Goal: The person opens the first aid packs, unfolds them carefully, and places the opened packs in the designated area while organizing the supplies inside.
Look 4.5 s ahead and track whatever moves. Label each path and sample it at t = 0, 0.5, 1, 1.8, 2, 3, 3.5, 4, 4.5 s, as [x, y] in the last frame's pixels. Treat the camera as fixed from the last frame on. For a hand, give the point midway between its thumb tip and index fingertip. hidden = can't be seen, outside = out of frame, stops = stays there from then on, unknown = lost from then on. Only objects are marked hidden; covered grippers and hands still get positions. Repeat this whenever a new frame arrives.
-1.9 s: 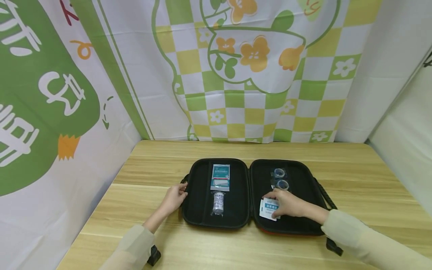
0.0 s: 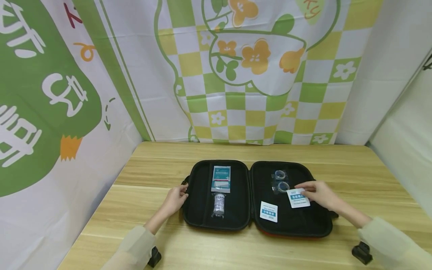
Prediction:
white and blue wipe packet: [298, 198] [306, 198] [309, 198] [307, 202] [305, 202] [295, 204] [288, 202] [284, 201] [282, 201]
right hand: [300, 190] [308, 189] [312, 190] [310, 195] [310, 194] [301, 198] [298, 196] stops

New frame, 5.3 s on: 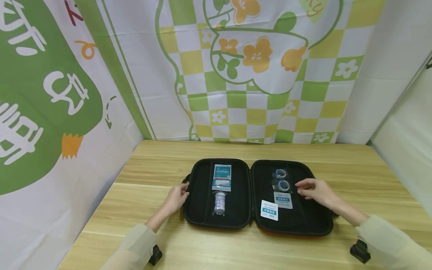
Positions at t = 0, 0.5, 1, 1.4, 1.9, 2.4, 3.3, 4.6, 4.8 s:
white and blue wipe packet: [269, 210] [269, 210] [269, 210] [269, 210] [270, 210] [270, 210] [272, 211] [284, 205] [289, 204]
right hand: [298, 188] [284, 192] [274, 198] [271, 204] [269, 207] [270, 210] [272, 204] [286, 197] [292, 196]

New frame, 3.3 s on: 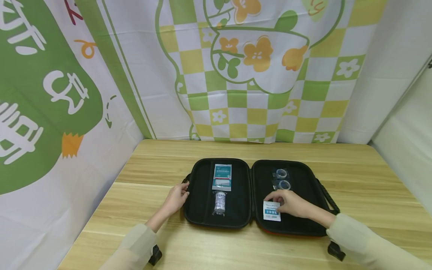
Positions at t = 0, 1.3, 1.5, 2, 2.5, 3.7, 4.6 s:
white and blue wipe packet: [272, 211] [284, 205] [289, 204] [300, 202] [312, 203] [310, 214] [297, 217]
right hand: [273, 204] [287, 197] [292, 196] [305, 194] [315, 195] [314, 206] [306, 210]

